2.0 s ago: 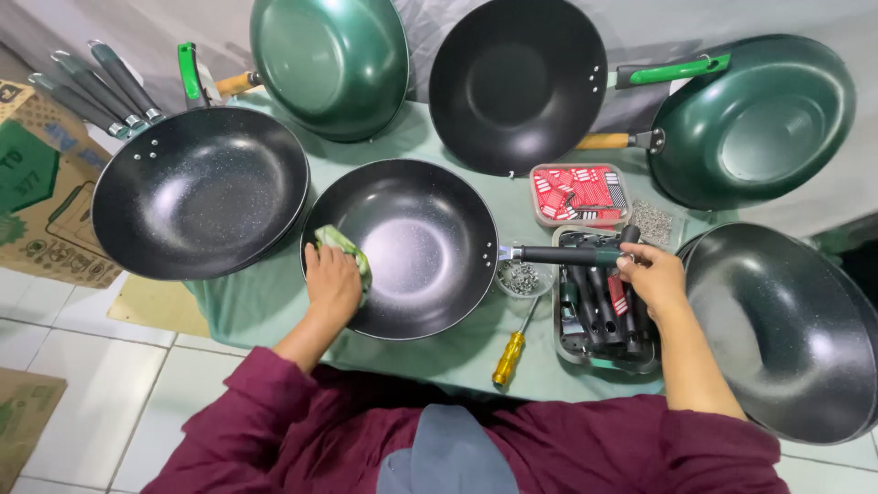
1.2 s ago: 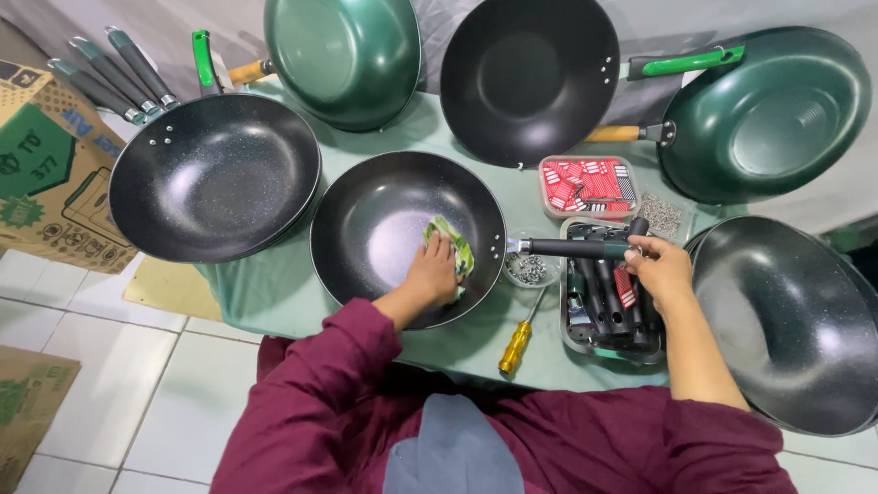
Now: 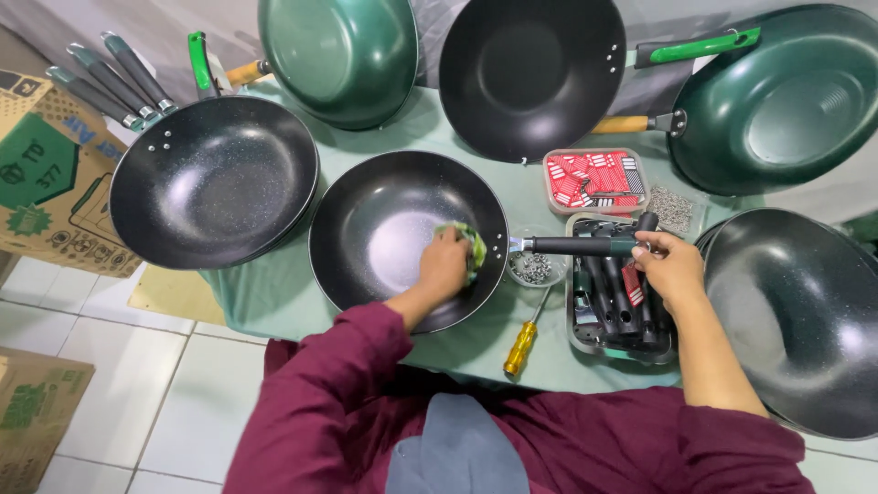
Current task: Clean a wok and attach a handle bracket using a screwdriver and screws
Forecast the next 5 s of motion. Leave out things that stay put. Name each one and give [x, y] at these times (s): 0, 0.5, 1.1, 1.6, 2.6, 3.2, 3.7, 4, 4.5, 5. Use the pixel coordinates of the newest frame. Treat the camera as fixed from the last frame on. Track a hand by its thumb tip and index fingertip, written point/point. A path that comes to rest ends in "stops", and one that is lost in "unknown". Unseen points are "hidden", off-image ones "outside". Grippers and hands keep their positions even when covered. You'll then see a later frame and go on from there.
green and yellow patterned cloth: [465, 248] [379, 207] [441, 296] [486, 210] [327, 210] [433, 288] [443, 212] [408, 229] [468, 291] [492, 200]
left hand: [466, 253]/[465, 255] [400, 213]/[388, 212] [436, 313]/[444, 290] [494, 236]/[504, 205] [352, 221]/[341, 219] [429, 298]/[433, 286] [443, 214]/[445, 211] [402, 234]/[407, 226] [453, 307]/[461, 285] [489, 223]/[491, 194]

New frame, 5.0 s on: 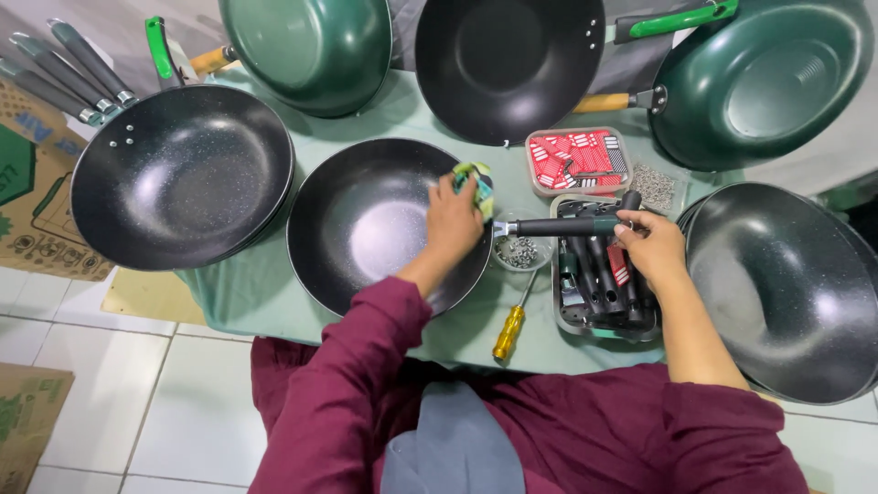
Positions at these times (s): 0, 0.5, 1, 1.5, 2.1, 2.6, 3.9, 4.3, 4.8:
green and yellow patterned cloth: [473, 185] [360, 154] [375, 264] [457, 261] [402, 201] [446, 282] [354, 186] [386, 277] [489, 265]
left hand: [472, 209]/[472, 179] [356, 160]/[358, 152] [371, 261]/[364, 263] [446, 270]/[458, 250] [399, 202]/[398, 197] [432, 302]/[443, 275] [344, 196]/[339, 190] [374, 289]/[374, 274] [477, 285]/[478, 257]
right hand: [622, 231]/[624, 217] [620, 233]/[622, 218] [619, 230]/[621, 214] [618, 229]/[621, 213] [615, 236]/[621, 216] [614, 236]/[620, 218] [619, 240]/[619, 223] [616, 242]/[623, 220] [611, 245]/[623, 226]

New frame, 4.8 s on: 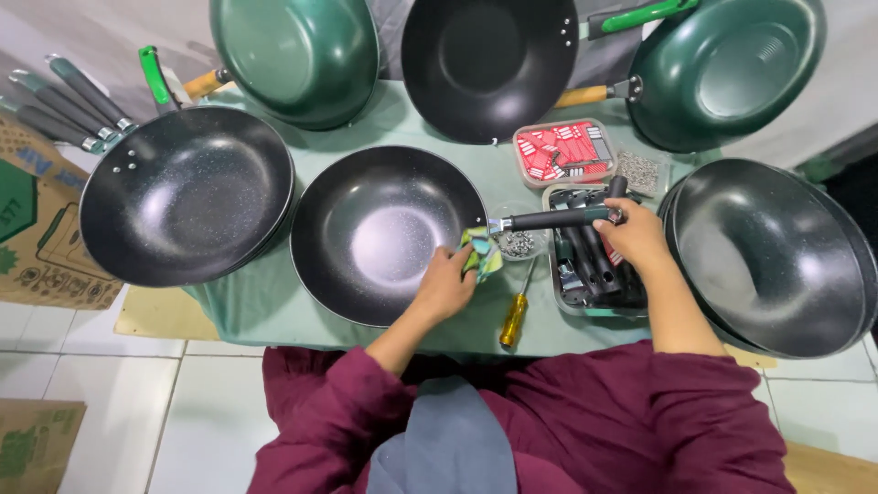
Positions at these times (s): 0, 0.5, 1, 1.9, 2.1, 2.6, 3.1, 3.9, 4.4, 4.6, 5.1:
green and yellow patterned cloth: [481, 252] [503, 225] [514, 220] [571, 215] [512, 218] [569, 217] [560, 219] [380, 145] [333, 223] [370, 278] [472, 261]
left hand: [472, 273]/[470, 246] [492, 242]/[494, 217] [503, 228]/[510, 210] [556, 222]/[567, 209] [496, 234]/[507, 213] [559, 222]/[569, 214] [538, 222]/[551, 215] [371, 146]/[372, 151] [330, 229]/[326, 231] [356, 284]/[351, 281] [456, 284]/[457, 260]
right hand: [597, 224]/[607, 205] [593, 229]/[601, 207] [618, 208]/[615, 202] [607, 209]/[611, 205] [604, 215]/[610, 206] [606, 216]/[607, 212] [600, 218]/[606, 210] [593, 226]/[603, 213] [595, 225]/[604, 209] [594, 225]/[604, 210] [584, 233]/[595, 208]

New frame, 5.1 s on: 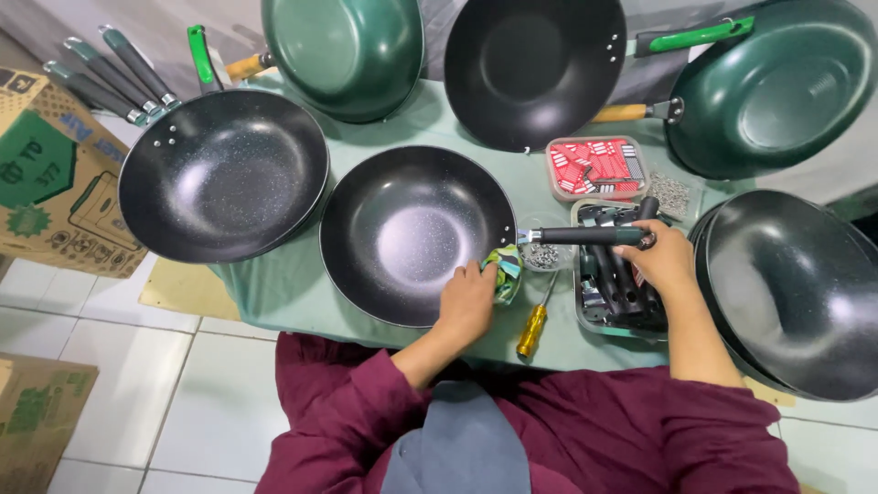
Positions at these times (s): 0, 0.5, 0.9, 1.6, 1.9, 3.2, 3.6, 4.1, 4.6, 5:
green wok with speckled black interior and dark handle: [418, 236] [426, 230] [443, 231] [482, 181] [476, 194] [466, 214] [456, 224] stops
green and yellow patterned cloth: [503, 272] [514, 248] [517, 194] [572, 101] [575, 90] [538, 159] [496, 133] [405, 180] [462, 251] [533, 196]
left hand: [484, 293]/[488, 269] [484, 263]/[487, 245] [494, 216]/[495, 201] [564, 125]/[566, 95] [550, 115]/[564, 82] [556, 176]/[554, 156] [502, 136]/[490, 128] [414, 197]/[397, 175] [480, 289]/[471, 243] [537, 228]/[545, 193]
right hand: [617, 256]/[631, 232] [666, 228]/[691, 198] [737, 231]/[769, 195] [740, 195]/[753, 194] [719, 204]/[731, 208] [697, 205]/[714, 212] [684, 205]/[701, 214] [681, 203]/[700, 217] [681, 203]/[695, 211] [683, 203]/[695, 210]

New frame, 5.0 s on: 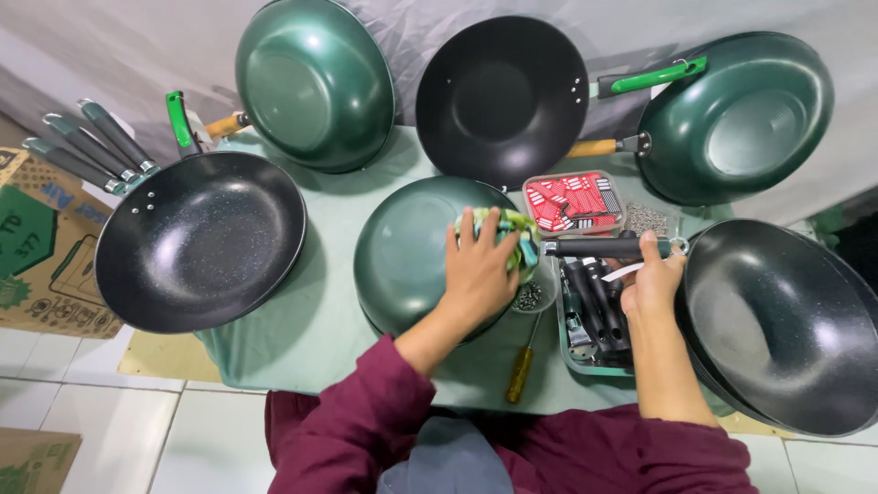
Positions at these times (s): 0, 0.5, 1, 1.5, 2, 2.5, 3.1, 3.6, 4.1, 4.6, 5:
green wok with speckled black interior and dark handle: [442, 259] [434, 263] [432, 267] [434, 265] [432, 263] [425, 260] [428, 257] [425, 258] [422, 267] stops
green and yellow patterned cloth: [506, 237] [479, 177] [385, 204] [389, 283] [469, 249] [398, 224] [458, 286] [504, 206] [465, 177] [393, 185] [343, 227]
left hand: [514, 267]/[518, 234] [479, 183]/[466, 171] [387, 212]/[375, 201] [403, 306]/[379, 277] [476, 276]/[466, 236] [406, 242]/[390, 222] [471, 323]/[468, 279] [505, 216]/[494, 197] [459, 174]/[441, 176] [385, 186]/[380, 194] [339, 233]/[336, 230]
right hand: [654, 231]/[667, 237] [643, 230]/[657, 234] [635, 232]/[656, 235] [638, 228]/[654, 232] [641, 232]/[656, 231] [623, 239]/[646, 227] [621, 236]/[648, 228] [617, 235]/[646, 227] [616, 237]/[645, 230] stops

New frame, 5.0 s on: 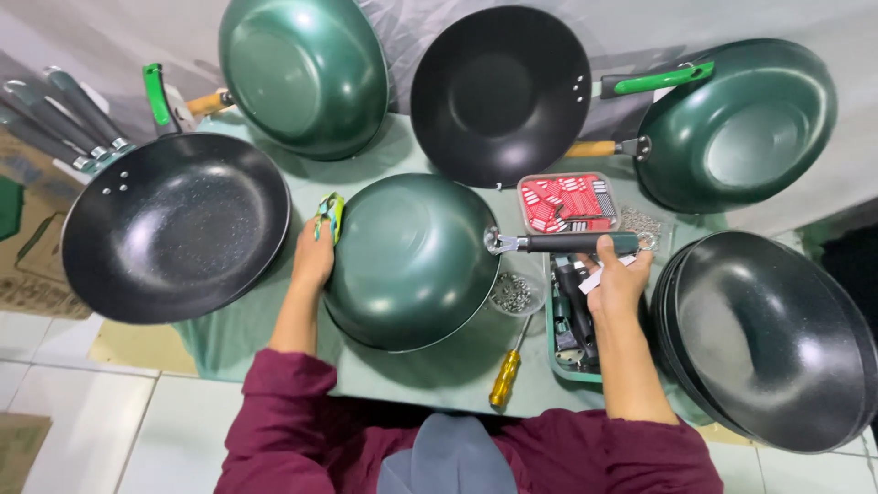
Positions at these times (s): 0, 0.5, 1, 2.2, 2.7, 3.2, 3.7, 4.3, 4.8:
green and yellow patterned cloth: [331, 215] [343, 300] [466, 252] [420, 293] [494, 227] [499, 248] [485, 208] [363, 207] [407, 279]
left hand: [326, 222]/[323, 218] [358, 322]/[333, 302] [471, 292]/[474, 246] [439, 327]/[426, 286] [498, 253]/[500, 226] [520, 292]/[511, 260] [485, 217]/[483, 206] [365, 226]/[356, 209] [430, 309]/[414, 269]

